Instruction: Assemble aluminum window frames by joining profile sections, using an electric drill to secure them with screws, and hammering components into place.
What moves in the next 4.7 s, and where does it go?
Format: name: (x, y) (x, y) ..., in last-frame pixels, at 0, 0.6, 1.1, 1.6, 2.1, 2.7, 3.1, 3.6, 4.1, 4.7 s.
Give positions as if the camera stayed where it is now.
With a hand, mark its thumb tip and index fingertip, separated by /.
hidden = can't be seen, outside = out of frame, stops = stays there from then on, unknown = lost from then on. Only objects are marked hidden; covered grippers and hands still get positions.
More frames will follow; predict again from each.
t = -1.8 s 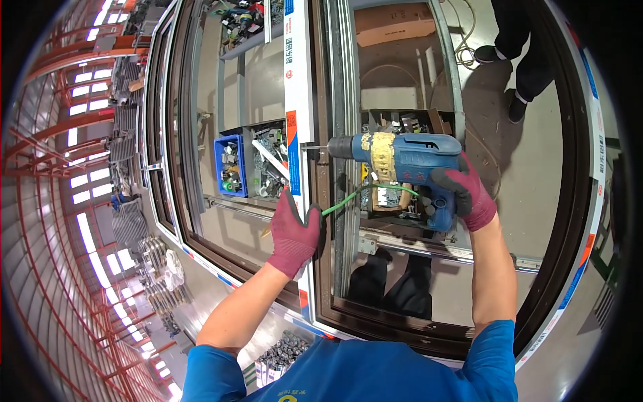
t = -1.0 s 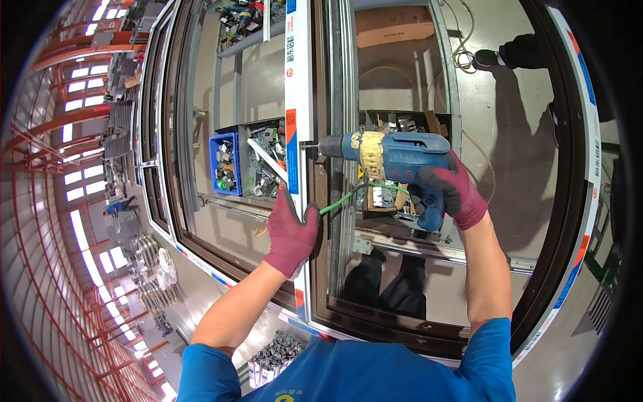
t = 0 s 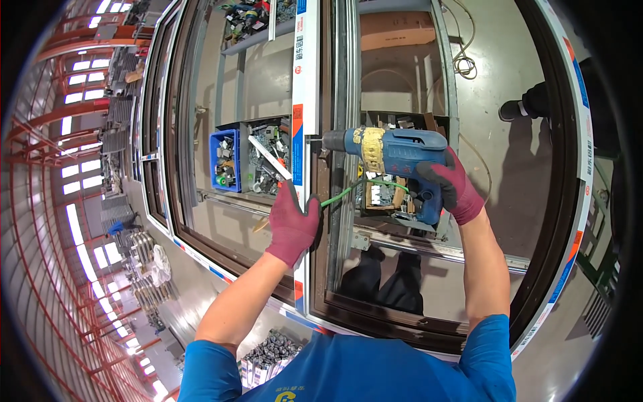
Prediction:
blue corded electric drill with yellow taped band: (393, 153) (432, 167) (467, 275) (415, 312) (380, 307) (131, 359) (260, 347) (383, 359) (407, 342) (403, 337)
left hand: (313, 197)/(290, 182) (321, 196)/(302, 182) (284, 203)/(280, 194) (395, 356)/(389, 312) (384, 343)/(356, 305) (183, 387)/(155, 359) (263, 368)/(240, 342) (341, 360)/(371, 344) (379, 349)/(394, 332) (373, 344)/(392, 330)
right hand: (421, 166)/(414, 147) (460, 181)/(440, 164) (488, 312)/(462, 268) (398, 349)/(415, 313) (367, 334)/(398, 300) (395, 346)/(405, 320) (390, 360)/(400, 331) (393, 377)/(399, 341) (427, 365)/(430, 336) (423, 356)/(423, 331)

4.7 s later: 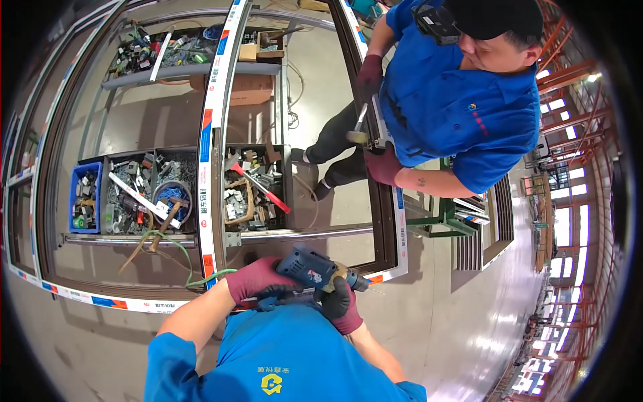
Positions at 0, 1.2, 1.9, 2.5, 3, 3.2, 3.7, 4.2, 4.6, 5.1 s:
blue corded electric drill with yellow taped band: (314, 269) (306, 213) (330, 158) (332, 156) (331, 157) (332, 155) (336, 155) (336, 155) (336, 155) (341, 153)
left hand: (296, 287)/(302, 276) (295, 231)/(295, 227) (328, 170)/(326, 176) (331, 167)/(330, 172) (331, 168)/(329, 173) (332, 167)/(330, 172) (334, 166)/(332, 172) (336, 167)/(334, 173) (337, 166)/(335, 172) (341, 162)/(339, 169)
right hand: (340, 278)/(324, 268) (383, 249)/(392, 235) (389, 219)/(401, 205) stops

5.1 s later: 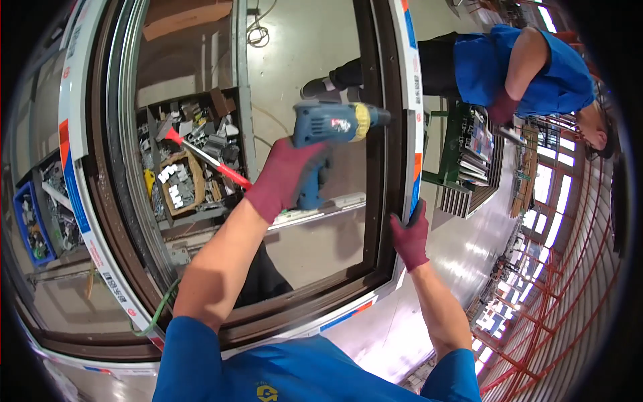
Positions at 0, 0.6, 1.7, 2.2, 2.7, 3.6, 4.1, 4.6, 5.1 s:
left hand: (331, 145)/(326, 151) (312, 151)/(312, 150) (328, 148)/(322, 153) (329, 150)/(325, 156) (336, 150)/(332, 158) (335, 150)/(331, 154) (322, 147)/(318, 152) outside/(71, 382) unknown
right hand: (391, 215)/(409, 201) (390, 215)/(409, 203) (393, 215)/(410, 201) (389, 215)/(410, 198) (391, 214)/(409, 201) (387, 212)/(410, 197) (385, 211)/(411, 193) (385, 195)/(408, 176) (388, 178)/(409, 161)

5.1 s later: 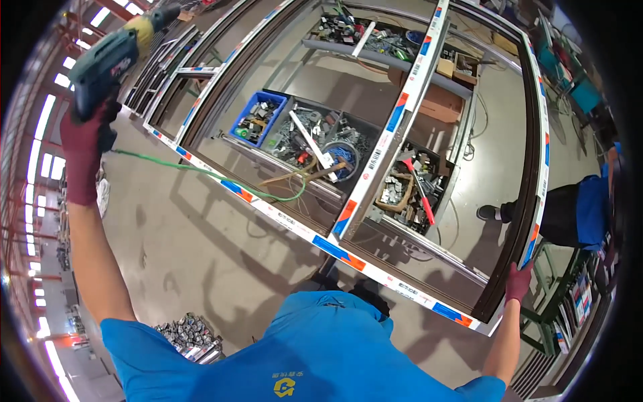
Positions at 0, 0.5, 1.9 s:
blue corded electric drill with yellow taped band: (111, 60) (88, 48) (282, 119)
left hand: (106, 98)/(103, 89) (92, 56)/(93, 47) (263, 118)/(269, 125)
right hand: (514, 264)/(531, 259) (474, 271)/(497, 271) (353, 266)/(382, 270)

